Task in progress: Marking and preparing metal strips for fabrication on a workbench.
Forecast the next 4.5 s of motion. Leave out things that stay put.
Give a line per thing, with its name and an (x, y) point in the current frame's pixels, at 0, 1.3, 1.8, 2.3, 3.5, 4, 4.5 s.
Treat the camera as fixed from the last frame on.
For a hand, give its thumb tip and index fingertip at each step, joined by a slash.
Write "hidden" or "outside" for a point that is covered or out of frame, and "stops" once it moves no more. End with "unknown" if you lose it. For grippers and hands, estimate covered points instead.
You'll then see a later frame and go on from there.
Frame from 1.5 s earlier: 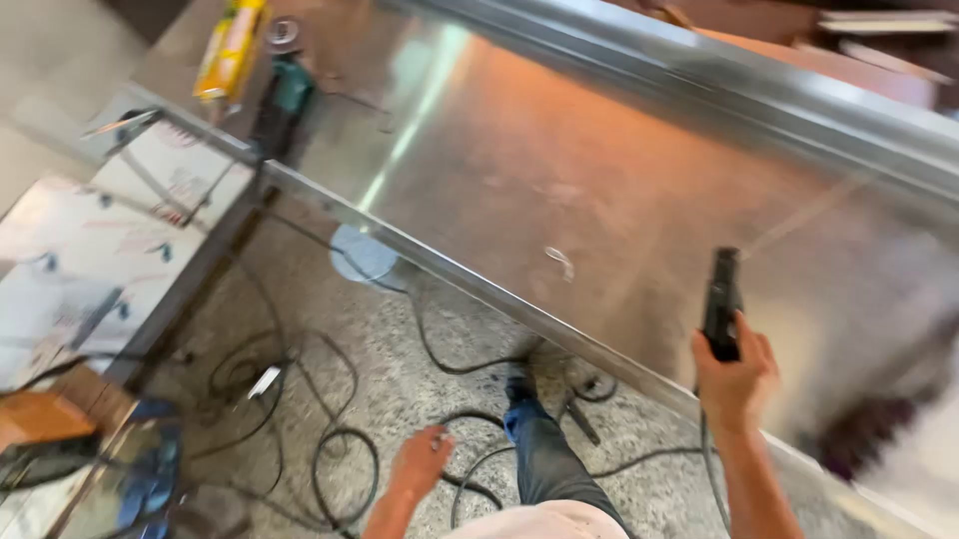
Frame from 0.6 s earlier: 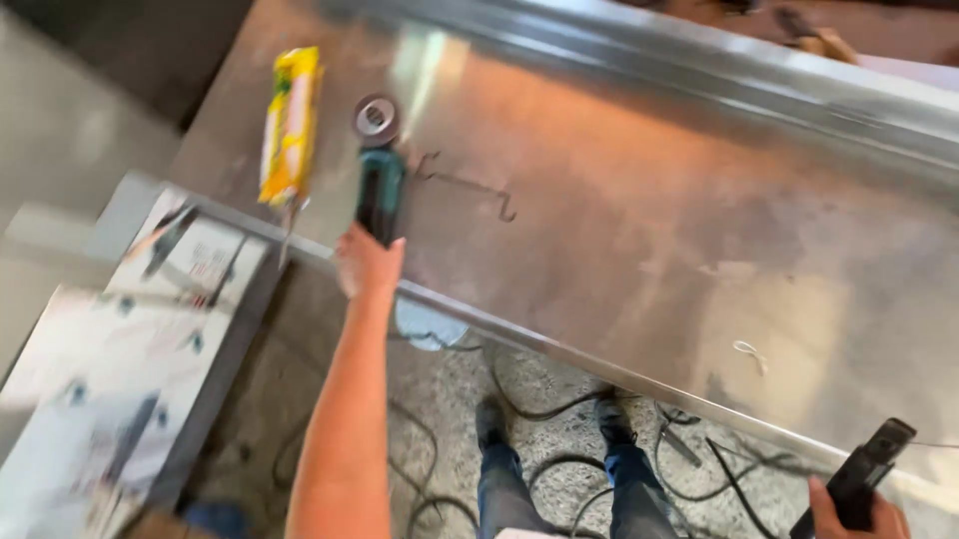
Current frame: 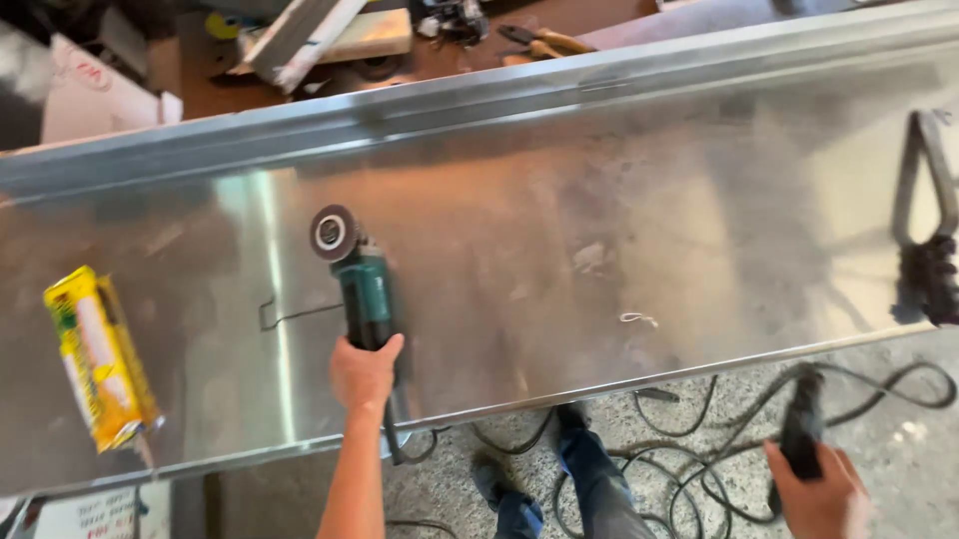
black welding electrode holder: (802, 431) hidden hidden hidden (685, 256) (685, 256) hidden
teal angle grinder: (361, 292) (546, 204) stops
yellow welding rod packet: (102, 359) (102, 359) (134, 339) (284, 313) (339, 260) stops
large stainless steel panel with raised lip: (584, 240) (584, 240) (584, 240) (584, 240) (547, 294) (569, 300) (547, 262)
left hand: (396, 338)/(362, 343) (470, 352)/(447, 342) (209, 382)/(151, 395) (313, 343)/(282, 349) unknown

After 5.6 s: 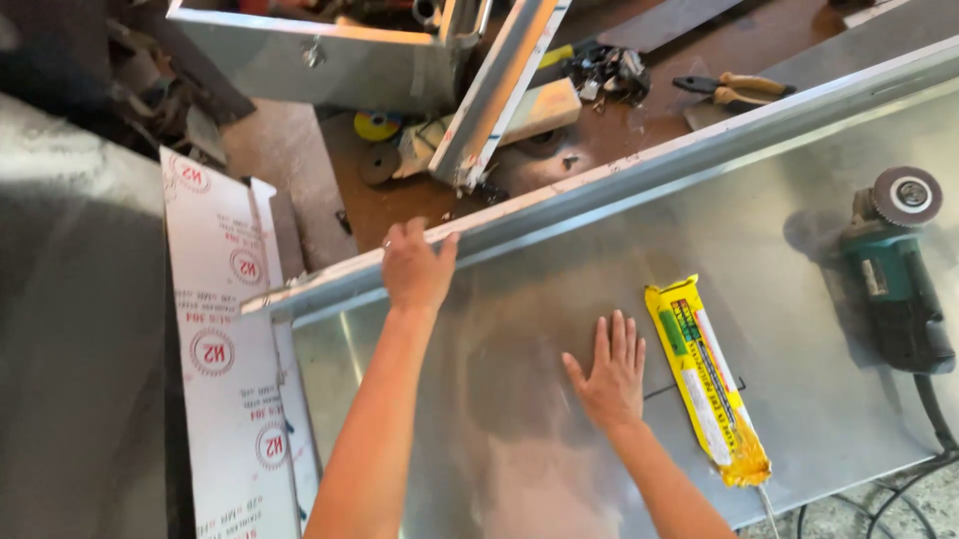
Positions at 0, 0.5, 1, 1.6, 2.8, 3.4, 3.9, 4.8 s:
steel channel with white film: (505, 75) (529, 37) (568, 61) (845, 233) hidden hidden (900, 448) outside
large stainless steel panel with raised lip: (764, 299) (798, 322) stops
curled strip of black plastic film: hidden hidden hidden hidden (632, 125) (614, 145) stops
left hand: (451, 241)/(419, 229) (498, 172)/(447, 123) (536, 183)/(499, 135) (623, 286)/(636, 189) (655, 0)/(632, 17) (535, 193)/(494, 193) (645, 166)/(621, 152) outside
right hand: (568, 359)/(604, 321) (562, 372)/(606, 330) (552, 373)/(597, 332) outside/(948, 211) unknown

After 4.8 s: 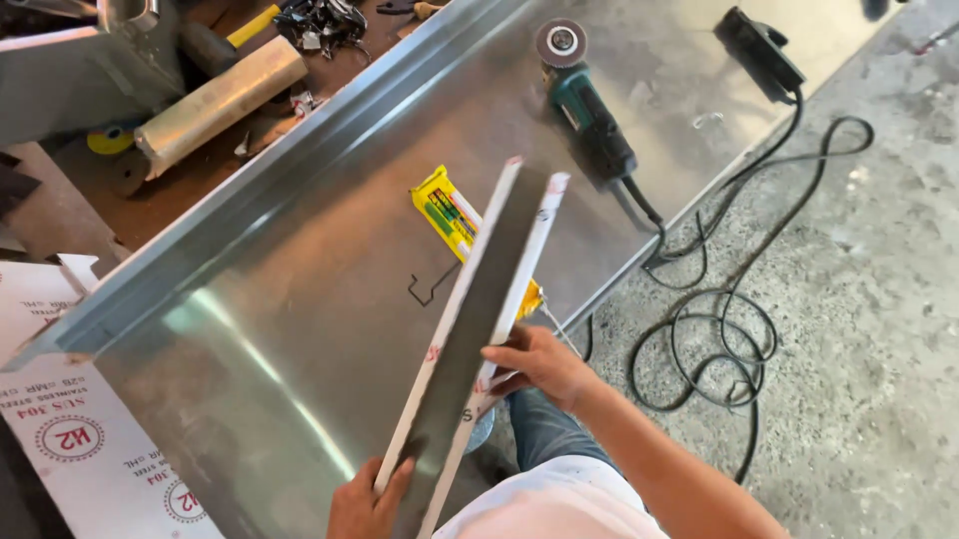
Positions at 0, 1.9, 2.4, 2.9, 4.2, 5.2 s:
teal angle grinder: (586, 108) (586, 108) (586, 108) (586, 108) (569, 135) (661, 72)
yellow welding rod packet: (472, 240) (472, 211) (402, 211) stops
steel channel with white film: (469, 359) hidden hidden (504, 353) (466, 313) (521, 224)
right hand: (491, 346)/(482, 338) (552, 257)/(556, 265) (520, 257)/(502, 270) (596, 259)/(580, 258) (569, 176)/(597, 144) (641, 68)/(665, 28)

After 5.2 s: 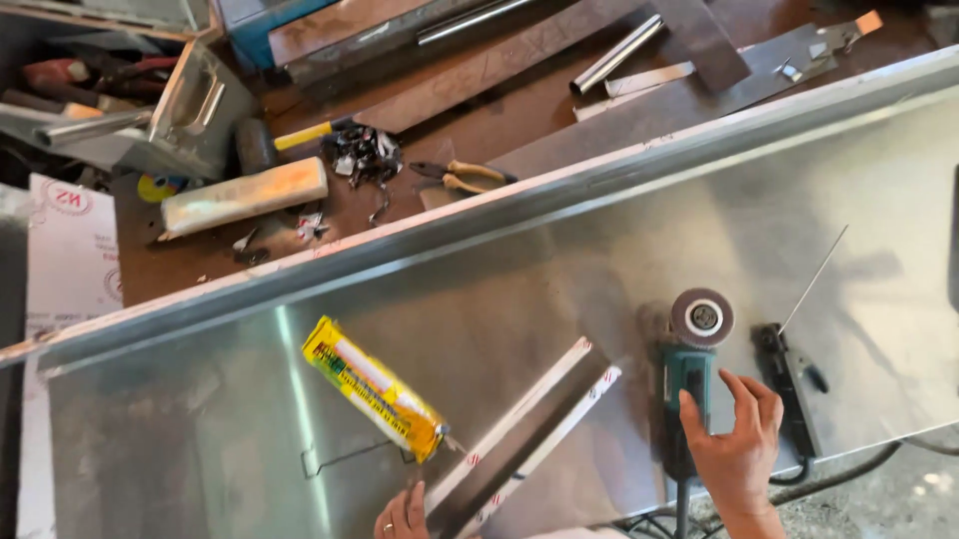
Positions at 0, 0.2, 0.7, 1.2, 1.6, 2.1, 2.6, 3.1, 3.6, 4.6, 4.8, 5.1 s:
yellow welding rod packet: (373, 389) (373, 389) (373, 389) (373, 389) (373, 389) (373, 389) (373, 389) (373, 389) (354, 346) (350, 363) stops
steel channel with white film: (502, 457) (554, 300) (554, 300) (554, 300) (554, 300) (554, 300) (554, 300) (554, 300) (554, 300) outside outside outside
small piece of sandpaper: hidden hidden hidden (544, 57) (538, 83) (511, 113) (527, 102) outside outside outside (616, 532) outside
left hand: (439, 505)/(416, 475) (454, 343)/(411, 307) (426, 249)/(409, 232) (422, 251)/(410, 227) (426, 247)/(412, 230) (427, 242)/(411, 229) (429, 239)/(412, 228) (450, 257)/(427, 197) (408, 379)/(409, 337) outside/(398, 495) outside/(393, 505) outside/(368, 517)
right hand: (683, 394)/(726, 369) (629, 262)/(642, 247) (513, 102)/(514, 99) (543, 69)/(544, 49) (536, 99)/(556, 75) (510, 118)/(529, 98) (521, 105)/(528, 103) (653, 506)/(649, 497) outside (647, 538)/(639, 527) (616, 511)/(612, 508) (579, 527)/(574, 514)

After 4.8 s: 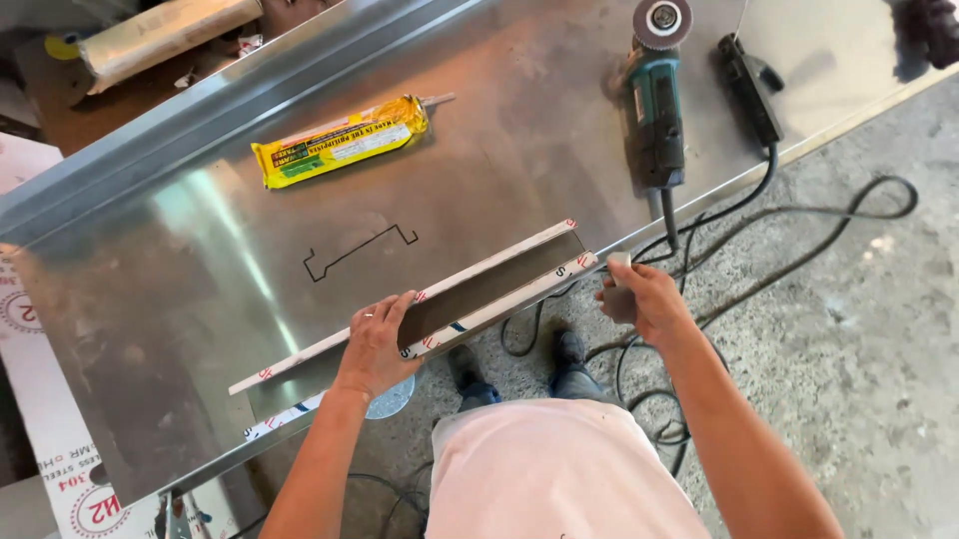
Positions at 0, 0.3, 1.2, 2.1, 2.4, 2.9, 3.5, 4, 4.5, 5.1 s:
steel channel with white film: (415, 328) (369, 347) (357, 332) (346, 334) (347, 336) (353, 336) (348, 330) (351, 329) (348, 321) (345, 301)
small piece of sandpaper: (619, 287) (589, 308) (552, 296) (511, 282) (516, 281) (522, 272) (521, 280) (518, 261) (517, 251) (516, 239)
left hand: (422, 358)/(410, 291) (392, 374)/(388, 308) (469, 317)/(469, 280) (473, 300)/(472, 276) (477, 301)/(476, 279) (475, 301)/(476, 279) (478, 302)/(477, 280) (481, 294)/(478, 277) (475, 293)/(477, 271) (477, 293)/(457, 232)
right hand: (617, 265)/(613, 272) (585, 285)/(580, 285) (537, 297)/(544, 301) (514, 285)/(514, 276) (516, 287)/(520, 279) (522, 280)/(523, 270) (521, 290)/(520, 283) (514, 265)/(511, 259) (531, 279)/(520, 279) (516, 243)/(517, 236)

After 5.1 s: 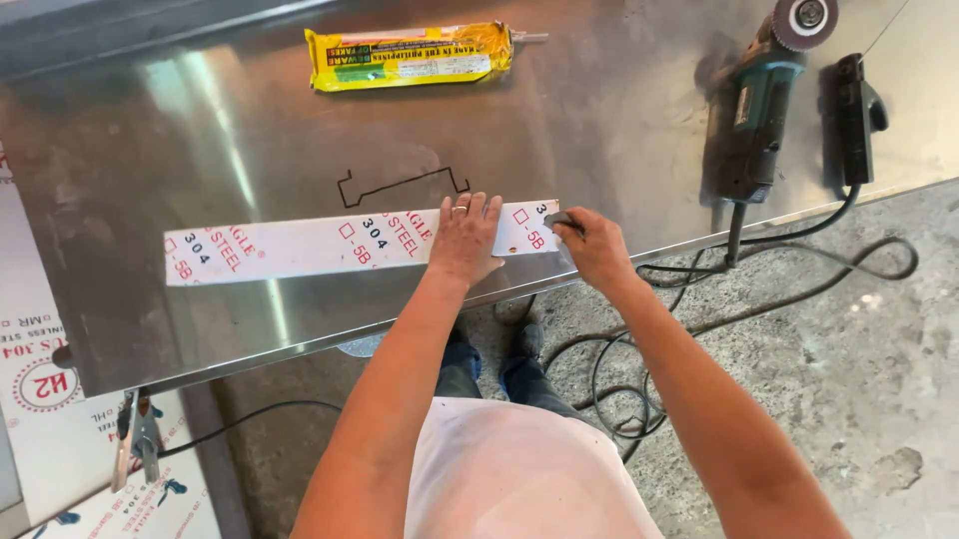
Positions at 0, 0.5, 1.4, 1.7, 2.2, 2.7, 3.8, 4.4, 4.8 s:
steel channel with white film: (364, 243) (360, 241) (355, 226) (346, 210) (343, 206) (342, 201) (345, 206) (359, 196) (359, 196)
small piece of sandpaper: (560, 222) (553, 206) (561, 234) (583, 191) (560, 186) (557, 185) (577, 258) (529, 261) (443, 275)
left hand: (500, 266)/(499, 197) (507, 265)/(508, 198) (511, 255)/(509, 193) (513, 231)/(505, 183) (512, 216)/(500, 188) (514, 213)/(499, 187) (491, 239)/(465, 174) (498, 265)/(505, 266) (419, 245)/(429, 255)
right hand: (560, 225)/(562, 218) (550, 207)/(547, 198) (562, 241)/(561, 235) (575, 200)/(573, 193) (554, 185)/(551, 177) (559, 183)/(554, 175) (596, 240)/(581, 229) (553, 249)/(545, 240) (465, 286)/(467, 281)

